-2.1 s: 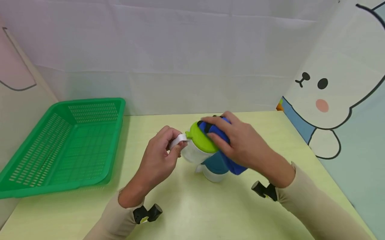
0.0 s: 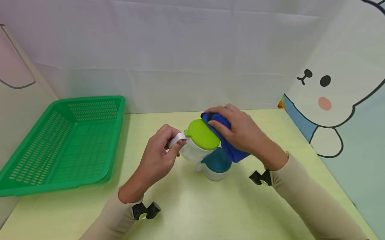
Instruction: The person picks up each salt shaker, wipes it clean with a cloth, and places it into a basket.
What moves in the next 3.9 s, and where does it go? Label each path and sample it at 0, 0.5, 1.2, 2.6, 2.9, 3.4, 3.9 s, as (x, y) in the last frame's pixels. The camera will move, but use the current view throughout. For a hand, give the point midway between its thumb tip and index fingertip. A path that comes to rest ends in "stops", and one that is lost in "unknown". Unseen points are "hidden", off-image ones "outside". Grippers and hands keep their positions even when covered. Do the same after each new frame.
salt shaker with green lid: (200, 141) (192, 134) (192, 133) (196, 141) (197, 142) (196, 141) (194, 140)
blue cloth with black trim: (225, 133) (220, 144) (225, 147) (213, 127) (212, 126) (213, 130) (214, 136)
left hand: (183, 142) (177, 137) (176, 136) (181, 138) stops
right hand: (204, 123) (204, 128) (208, 127) (206, 121) (204, 126) (205, 127) (206, 131)

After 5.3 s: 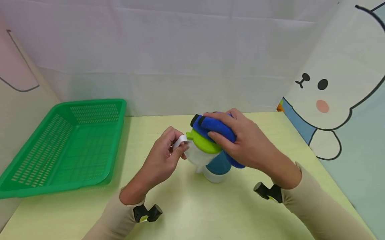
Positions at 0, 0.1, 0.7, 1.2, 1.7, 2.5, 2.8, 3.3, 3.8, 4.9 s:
salt shaker with green lid: (201, 147) (194, 146) (191, 135) (190, 135) (196, 139) (191, 137) (183, 130) (175, 136) (158, 133) (100, 110)
blue cloth with black trim: (220, 132) (214, 141) (217, 147) (217, 145) (222, 131) (231, 147) (241, 146) (247, 148) (252, 151) (253, 156)
left hand: (185, 145) (183, 143) (177, 142) (178, 142) (178, 143) (171, 138) (163, 132) (157, 140) (138, 135) (83, 109)
right hand: (207, 129) (205, 136) (205, 140) (204, 137) (208, 129) (220, 141) (231, 139) (236, 140) (241, 141) (243, 146)

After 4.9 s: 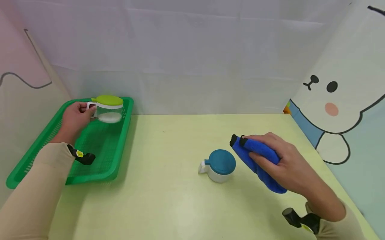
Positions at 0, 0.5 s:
salt shaker with green lid: (109, 109) (113, 123)
left hand: (92, 108) (96, 123)

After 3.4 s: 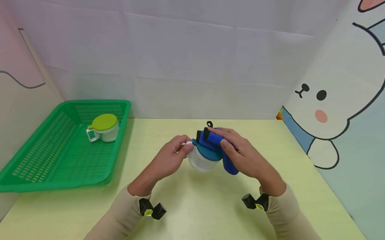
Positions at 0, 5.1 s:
salt shaker with blue lid: (205, 155) (196, 126)
left hand: (192, 148) (179, 129)

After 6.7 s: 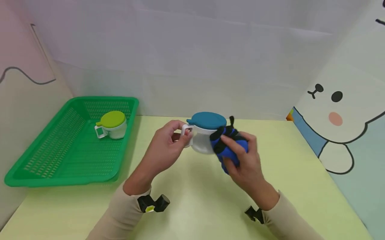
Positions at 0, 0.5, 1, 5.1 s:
salt shaker with blue lid: (206, 131) (207, 132) (206, 133) (206, 122)
blue cloth with black trim: (229, 146) (235, 142) (230, 136) hidden
left hand: (190, 135) (191, 136) (192, 134) (191, 127)

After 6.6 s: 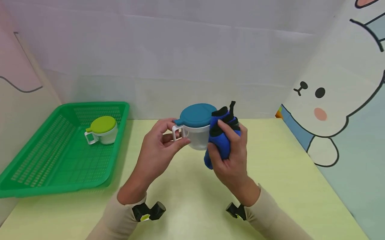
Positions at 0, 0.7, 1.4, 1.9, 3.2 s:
salt shaker with blue lid: (198, 125) (198, 138) (198, 152) (197, 160) (201, 173)
blue cloth with black trim: (222, 134) (222, 141) (225, 151) (225, 158) (223, 157)
left hand: (183, 141) (176, 143) (176, 152) (177, 156) (181, 163)
right hand: (217, 129) (219, 130) (219, 140) (216, 146) (210, 150)

